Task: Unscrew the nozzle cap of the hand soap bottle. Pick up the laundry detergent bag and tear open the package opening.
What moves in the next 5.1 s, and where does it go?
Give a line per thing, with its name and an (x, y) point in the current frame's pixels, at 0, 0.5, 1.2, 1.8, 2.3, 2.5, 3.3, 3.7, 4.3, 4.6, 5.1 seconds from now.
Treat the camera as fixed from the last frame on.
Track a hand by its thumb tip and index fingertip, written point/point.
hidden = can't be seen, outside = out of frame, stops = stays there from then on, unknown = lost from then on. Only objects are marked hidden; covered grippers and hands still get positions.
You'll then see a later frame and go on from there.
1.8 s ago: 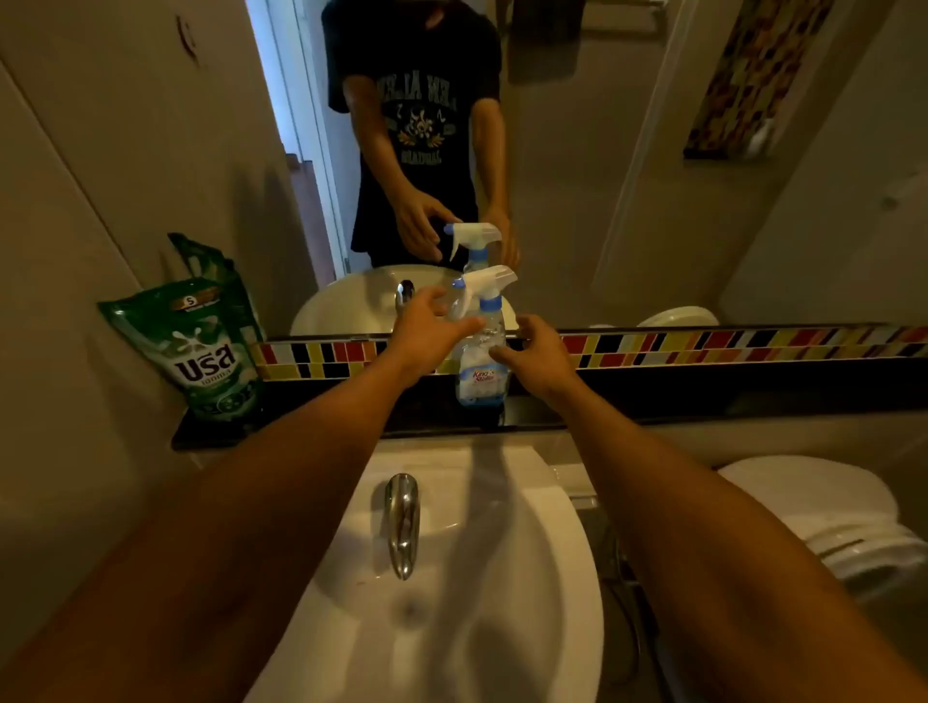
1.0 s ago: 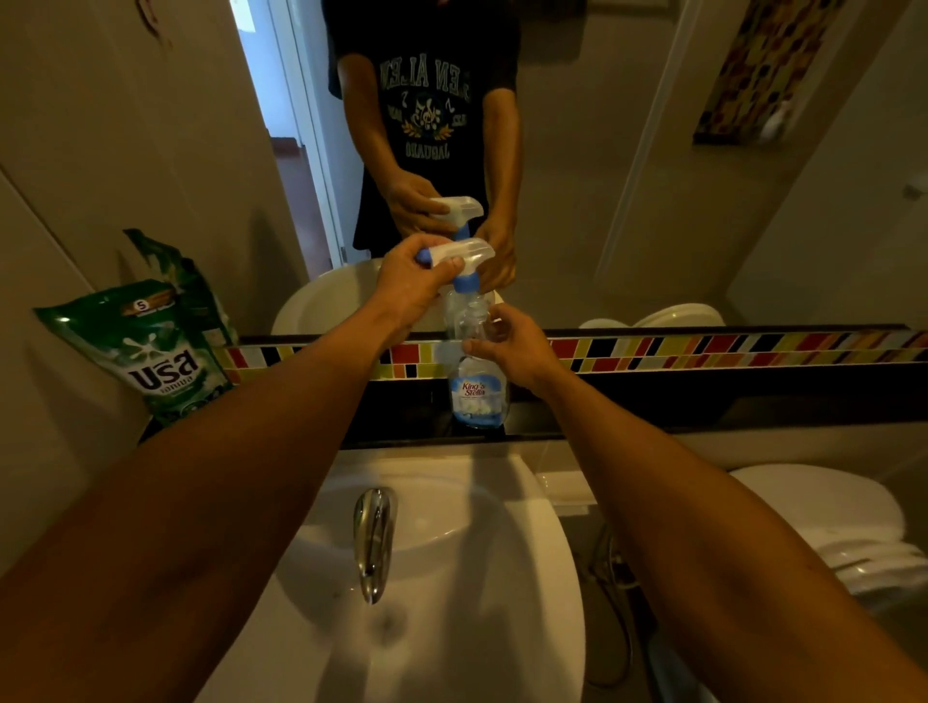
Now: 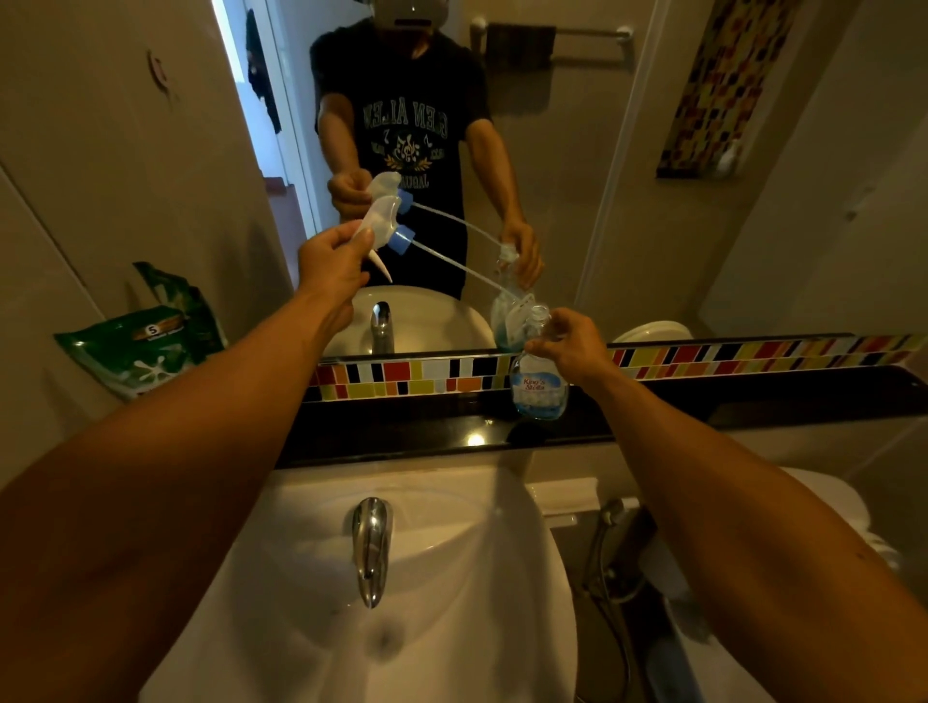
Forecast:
clear plastic bottle with blue label: (538, 377) (529, 372) (481, 384) (457, 393) (453, 391) (463, 380) stops
white and blue spray nozzle with tube: (386, 226) (364, 285) (371, 383) (378, 413) (377, 414) (377, 414) (377, 414) (377, 414) (377, 414) (377, 414) hidden
green laundry detergent pouch: (141, 359) (141, 359) (141, 359) (141, 359) (141, 359) (141, 359) (139, 375) (145, 376) (163, 381) (213, 377) (340, 374)
left hand: (369, 233)/(371, 226) (351, 299)/(357, 302) (367, 400)/(365, 398) (371, 429)/(366, 426) (366, 426)/(352, 417) (311, 418)/(295, 406) (123, 379)/(109, 368) (95, 386)/(102, 378) (111, 384)/(122, 378) (167, 359)/(172, 357) (302, 335)/(308, 329)
right hand: (527, 346)/(535, 327) (524, 343)/(533, 326) (478, 352)/(480, 332) (455, 361)/(461, 336) (461, 373)/(475, 357) (408, 385)/(413, 377) (224, 358)/(222, 346) (204, 356)/(197, 348) (227, 365)/(215, 365) (282, 363)/(276, 367) (400, 358)/(391, 357)

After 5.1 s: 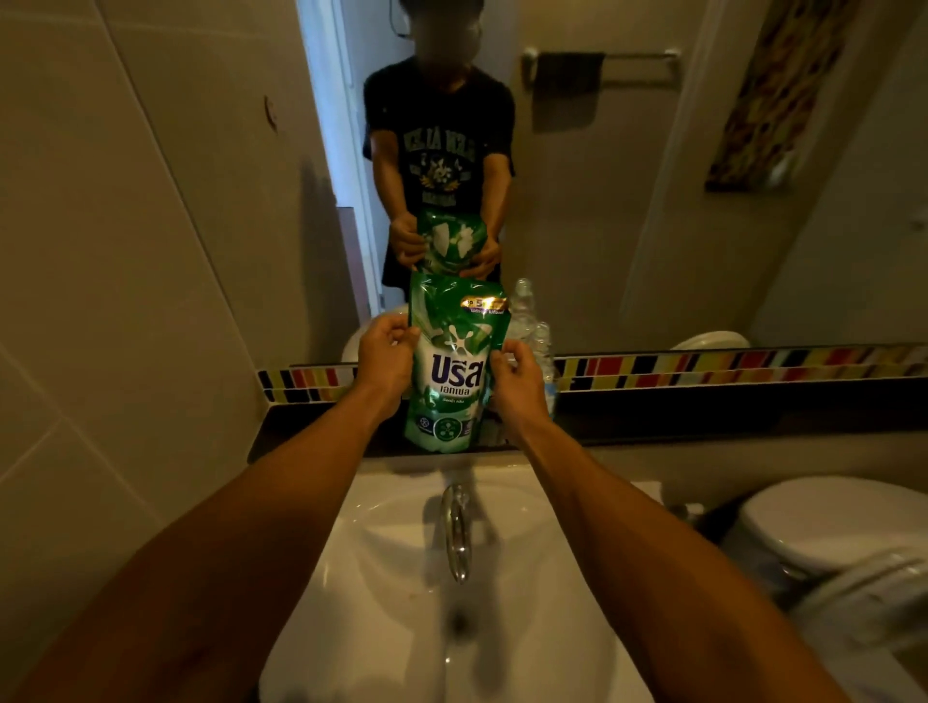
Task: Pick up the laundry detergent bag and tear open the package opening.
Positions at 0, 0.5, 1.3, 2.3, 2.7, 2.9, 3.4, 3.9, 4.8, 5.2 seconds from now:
green laundry detergent pouch: (452, 362) (486, 348) (481, 348) (478, 345) (478, 342) (478, 341) (477, 338) stops
left hand: (414, 331)/(420, 325) (456, 312)/(460, 305) (461, 308)/(456, 287) (474, 298)/(473, 278) (477, 293)/(478, 274) (477, 291)/(479, 272) (477, 289)/(478, 271) (479, 284)/(481, 265) (475, 280)/(481, 262) (473, 279)/(480, 259)
right hand: (494, 353)/(488, 351) (492, 369)/(521, 339) (489, 364)/(526, 333) (489, 360)/(521, 334) (494, 358)/(525, 334) (493, 358)/(524, 335) stops

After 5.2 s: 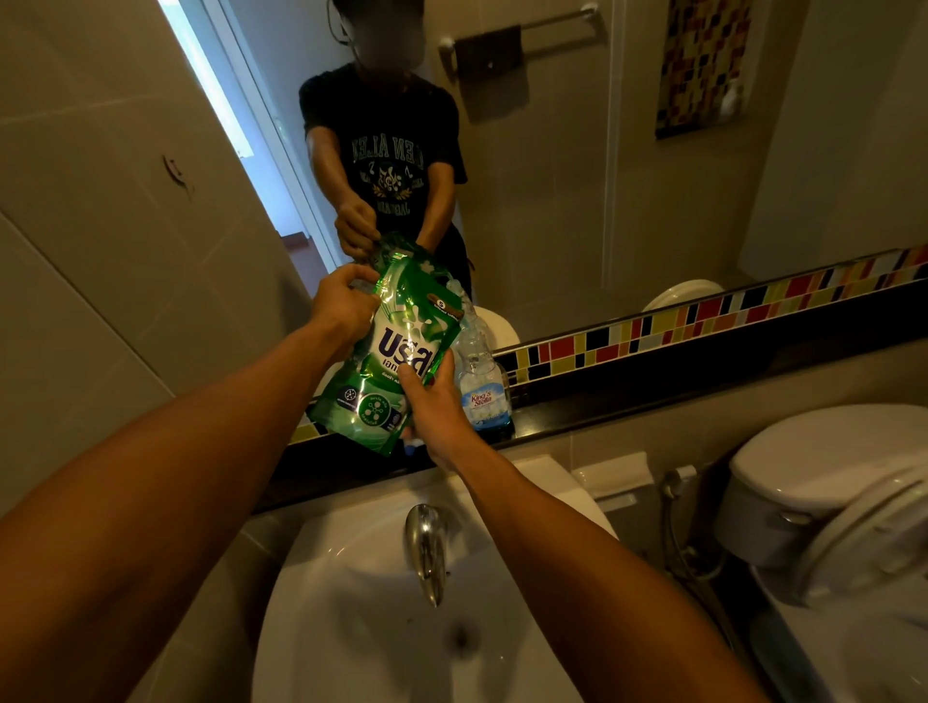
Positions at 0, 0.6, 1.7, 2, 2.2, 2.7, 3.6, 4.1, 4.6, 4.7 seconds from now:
green laundry detergent pouch: (397, 349) (397, 349) (393, 345) (392, 345) (392, 345) (392, 345) (399, 351) (418, 380) (426, 391) (418, 392)
left hand: (375, 299)/(377, 278) (374, 297)/(375, 275) (374, 293)/(376, 271) (373, 292)/(376, 269) (372, 291)/(375, 268) (373, 291)/(376, 268) (375, 299)/(378, 276) (383, 350)/(388, 340) (385, 375)/(389, 366) (377, 380)/(380, 372)
right hand: (399, 368)/(437, 341) (399, 367)/(435, 339) (396, 364)/(430, 335) (392, 362)/(427, 334) (393, 364)/(426, 334) (394, 364)/(428, 334) (401, 369)/(439, 342) (436, 380)/(453, 364) (465, 381)/(455, 385) (461, 380)/(452, 385)

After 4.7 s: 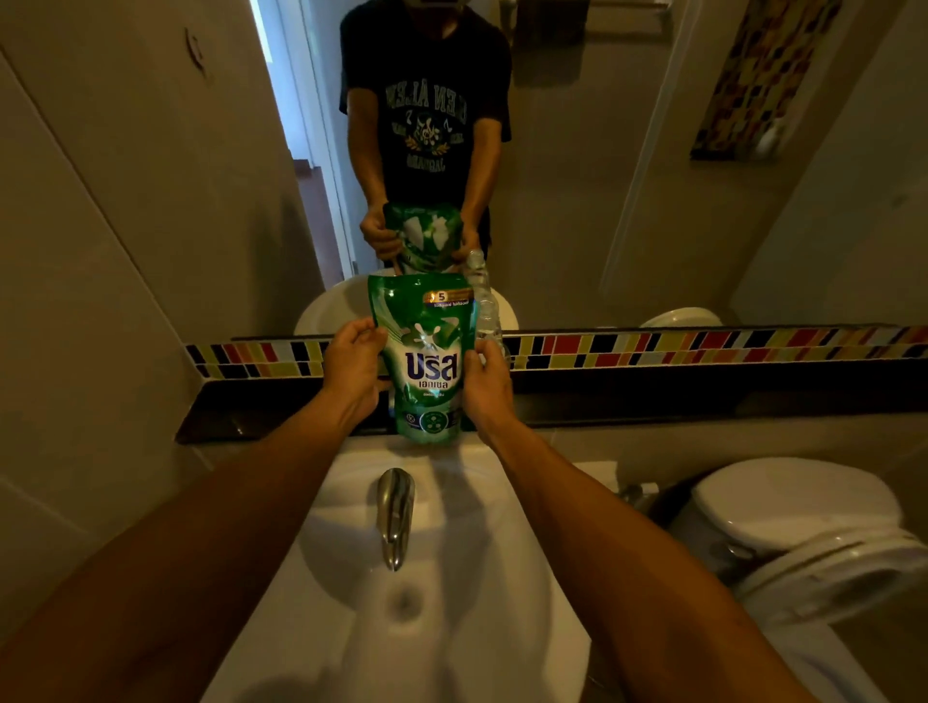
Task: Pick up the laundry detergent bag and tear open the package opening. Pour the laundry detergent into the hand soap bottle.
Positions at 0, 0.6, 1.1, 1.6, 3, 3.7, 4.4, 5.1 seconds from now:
clear plastic bottle with blue label: (490, 333) (490, 333) (490, 333) (490, 333) (490, 333) (480, 364) (493, 396) (490, 430)
white and blue spray nozzle with tube: hidden hidden (395, 385) (395, 385) (401, 389) (398, 383) (307, 307) (248, 213)
green laundry detergent pouch: (425, 357) (310, 355) (212, 353) (192, 350) (186, 342) stops
left hand: (385, 334)/(390, 327) (263, 349)/(262, 341) (170, 358)/(161, 349) (154, 363)/(141, 348) (396, 395)/(377, 378) (407, 390)/(393, 379) (314, 314)/(292, 294) (256, 228)/(233, 192)
right hand: (470, 354)/(459, 357) (363, 345)/(349, 346) (268, 342)/(256, 342) (243, 343)/(234, 334) (473, 359)/(514, 325) (473, 345)/(485, 323) (466, 356)/(487, 313) (457, 395)/(477, 343)

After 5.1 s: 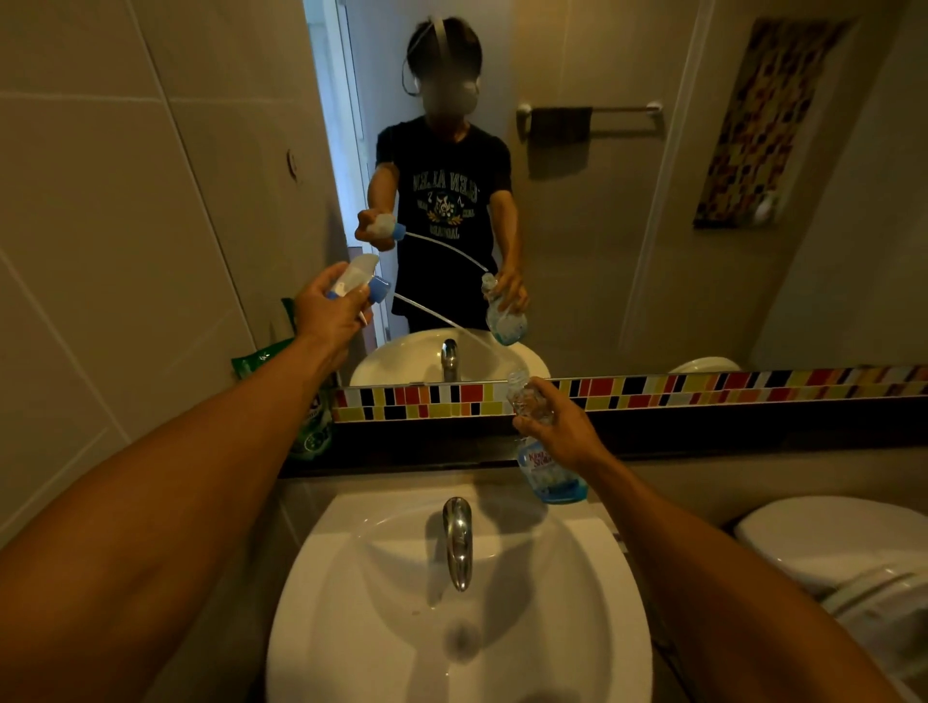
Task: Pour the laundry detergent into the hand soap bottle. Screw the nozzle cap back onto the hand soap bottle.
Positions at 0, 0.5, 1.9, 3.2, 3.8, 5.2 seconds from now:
clear plastic bottle with blue label: (545, 454) (519, 438) (497, 427) (500, 427) (491, 424) (481, 423)
white and blue spray nozzle with tube: (360, 280) (421, 289) (468, 313) (472, 310) (464, 308) (457, 307)
left hand: (369, 289)/(351, 265) (425, 305)/(414, 273) (479, 338)/(463, 296) (481, 328)/(470, 292) (475, 327)/(460, 291) (471, 326)/(451, 290)
right hand: (518, 420)/(531, 378) (492, 404)/(503, 360) (471, 387)/(480, 349) (470, 383)/(479, 348) (464, 382)/(472, 348) (457, 378)/(467, 343)

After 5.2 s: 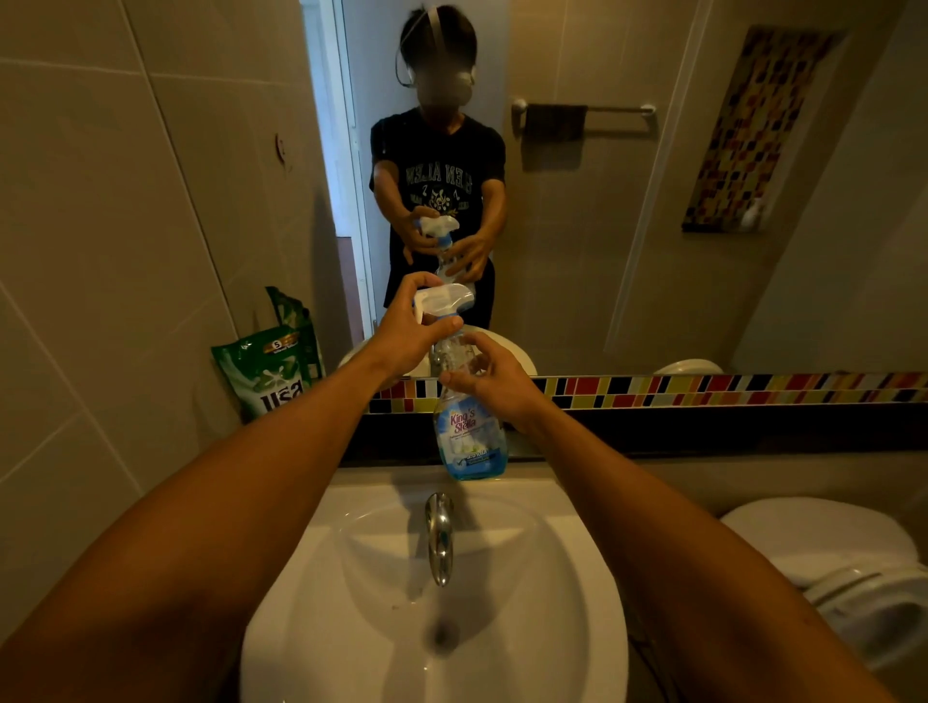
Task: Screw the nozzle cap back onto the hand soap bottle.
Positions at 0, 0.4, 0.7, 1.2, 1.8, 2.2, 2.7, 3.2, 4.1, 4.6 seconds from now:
clear plastic bottle with blue label: (467, 419) (465, 420) (468, 422) (470, 421) (471, 421) (476, 426) (483, 430) (495, 422) (512, 400) (510, 399)
white and blue spray nozzle with tube: (445, 302) (445, 301) (447, 305) (449, 301) (447, 302) (452, 303) (465, 314) (489, 330) (511, 338) (512, 338)
left hand: (459, 320)/(440, 284) (459, 322)/(441, 283) (455, 324)/(442, 285) (464, 322)/(446, 283) (465, 321)/(439, 283) (467, 324)/(448, 286) (479, 335)/(462, 296) (477, 359)/(452, 317) (501, 419)/(496, 397) (507, 417)/(500, 395)
right hand: (444, 373)/(455, 338) (441, 373)/(451, 338) (446, 377)/(456, 343) (447, 373)/(457, 336) (448, 375)/(455, 336) (451, 380)/(457, 342) (465, 388)/(465, 358) (481, 388)/(485, 358) (506, 378)/(507, 352) (508, 384)/(510, 364)

